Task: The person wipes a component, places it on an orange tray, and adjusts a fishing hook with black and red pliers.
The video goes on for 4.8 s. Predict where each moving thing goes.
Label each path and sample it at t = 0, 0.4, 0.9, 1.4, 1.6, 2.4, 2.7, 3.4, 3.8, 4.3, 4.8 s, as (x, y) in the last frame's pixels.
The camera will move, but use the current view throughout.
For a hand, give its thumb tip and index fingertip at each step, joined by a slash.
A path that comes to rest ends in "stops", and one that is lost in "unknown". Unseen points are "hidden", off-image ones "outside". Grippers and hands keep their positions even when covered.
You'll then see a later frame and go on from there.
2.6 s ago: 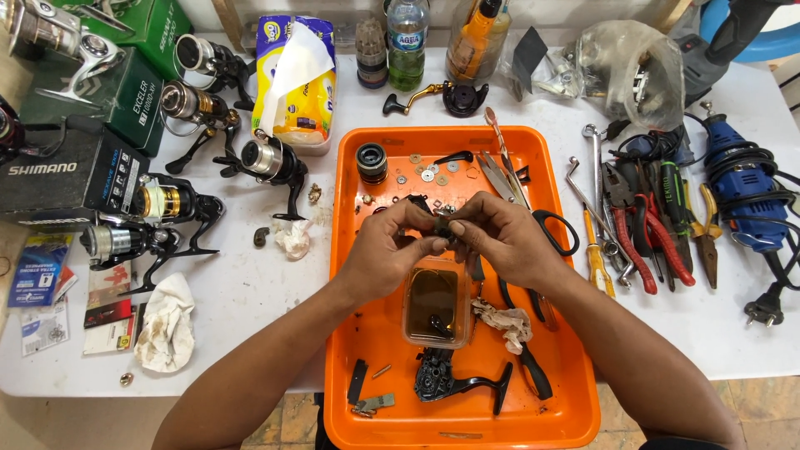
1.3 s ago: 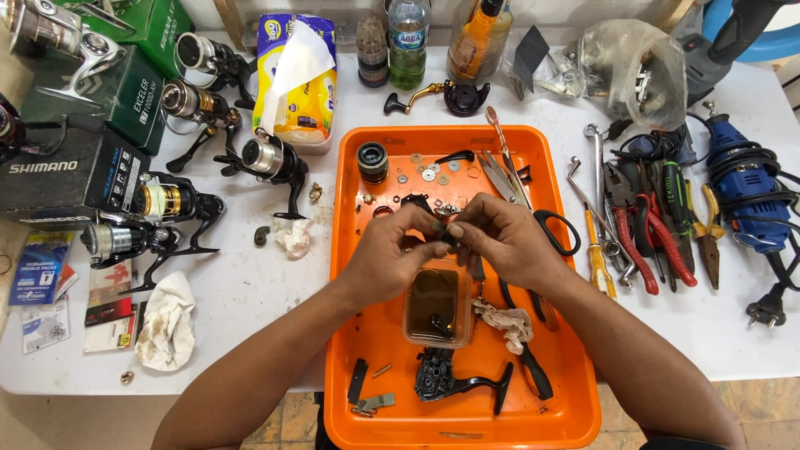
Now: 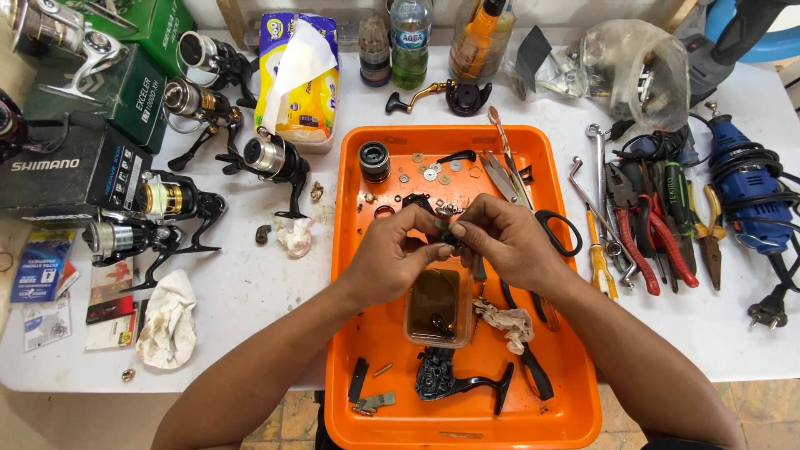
left hand: (446, 246)/(442, 232) (440, 239)/(437, 227) (441, 235)/(440, 222) (445, 239)/(447, 228) (439, 231)/(443, 220) (444, 233)/(448, 225) (443, 234)/(449, 227) (441, 230)/(447, 223) (437, 225)/(443, 217) (444, 235)/(449, 227) (437, 230)/(443, 220)

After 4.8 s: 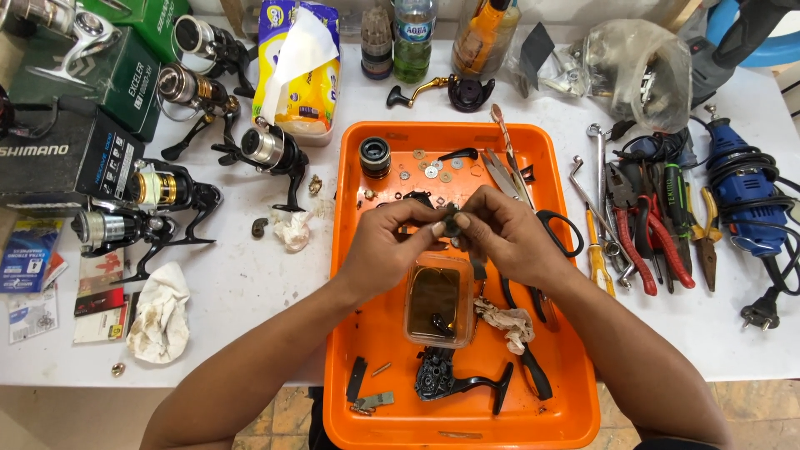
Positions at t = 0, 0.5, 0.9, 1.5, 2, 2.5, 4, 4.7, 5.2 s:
small dark strip of sandpaper: (451, 212) (471, 195) (456, 212) (457, 213) (455, 212) (456, 215) stops
left hand: (442, 225)/(449, 216) (438, 222)/(440, 212) (440, 226)/(440, 219) (448, 234)/(449, 212) (452, 244)/(453, 224) (452, 248)/(453, 226) (444, 233)/(448, 212) stops
right hand: (461, 218)/(460, 226) (484, 195)/(478, 217) (462, 215)/(466, 227) (467, 216)/(465, 236) (466, 214)/(467, 240) (463, 217)/(462, 236) (463, 220)/(470, 226) (463, 219)/(469, 227) (467, 214)/(473, 222)

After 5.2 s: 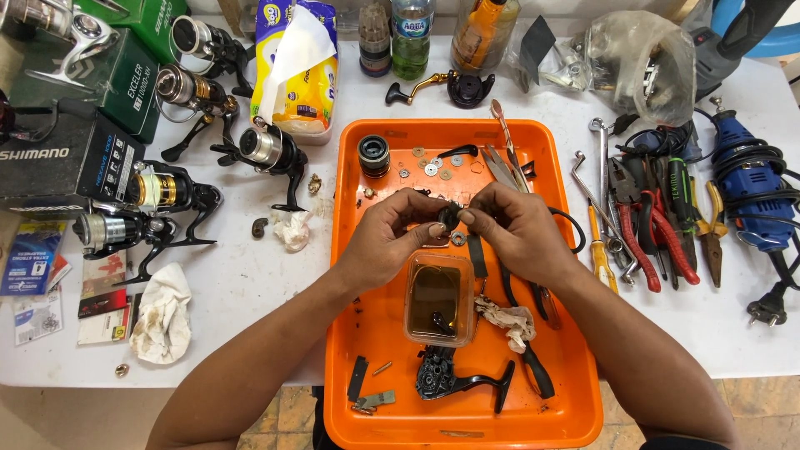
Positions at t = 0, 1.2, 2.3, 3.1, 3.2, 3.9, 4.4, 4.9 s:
left hand: (439, 226)/(444, 205) (442, 223)/(452, 201) (439, 223)/(452, 201) (445, 233)/(450, 216) (446, 234)/(449, 221) (440, 225)/(444, 214) (447, 234)/(448, 224) (439, 226)/(447, 220)
right hand: (464, 210)/(470, 219) (462, 212)/(469, 222) (465, 213)/(469, 221) (461, 212)/(469, 235) stops

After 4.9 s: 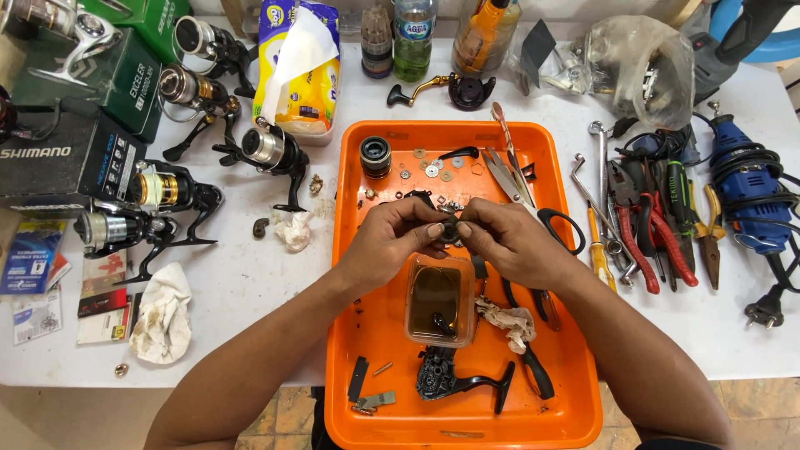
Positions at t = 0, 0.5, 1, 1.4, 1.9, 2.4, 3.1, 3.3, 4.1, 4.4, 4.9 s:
small black round gear: (449, 231) (445, 220) (449, 215) (452, 219) (447, 232) (447, 229) (450, 235) (448, 233) (451, 237) stops
right hand: (461, 220)/(464, 240) (474, 211)/(470, 224) (462, 233)/(455, 230) (462, 227)/(451, 225) (455, 238)/(449, 225) (457, 236)/(451, 223) (464, 240)/(452, 237) (458, 237)/(450, 228) (463, 241)/(454, 245) (461, 242)/(455, 235) (464, 244)/(456, 244)

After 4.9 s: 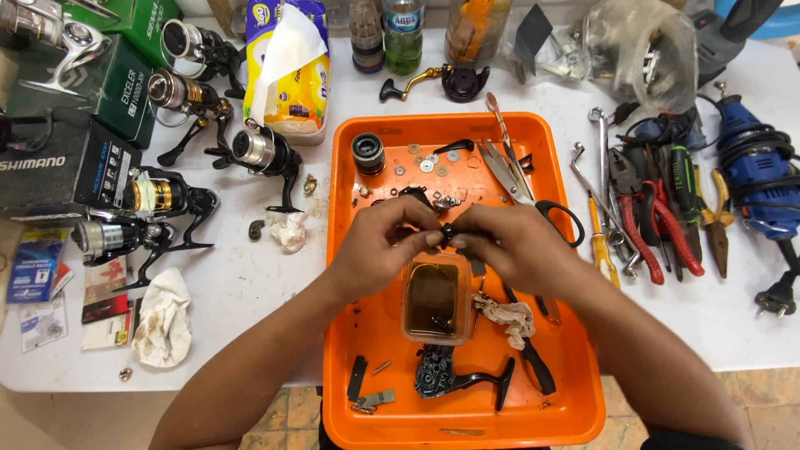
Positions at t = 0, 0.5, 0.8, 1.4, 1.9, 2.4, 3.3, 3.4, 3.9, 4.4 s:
small black round gear: (448, 236) (445, 238) (444, 237) (447, 269) (449, 295) (448, 256) (443, 242) (447, 249) (452, 258) (450, 260)
left hand: (437, 233)/(437, 224) (435, 235)/(436, 227) (444, 252)/(440, 225) (440, 293)/(450, 286) (450, 309)/(456, 288) (447, 268)/(456, 245) (433, 244)/(434, 234) (438, 250)/(442, 247) (442, 258)/(449, 257) (439, 263)/(443, 254)
right hand: (458, 239)/(449, 239) (454, 243)/(447, 244) (455, 240)/(447, 243) (472, 230)/(456, 217) (469, 228)/(457, 221) (458, 258)/(448, 254) (455, 246)/(445, 238) (455, 250)/(448, 250) (459, 259)/(455, 266) (457, 265)/(453, 263)

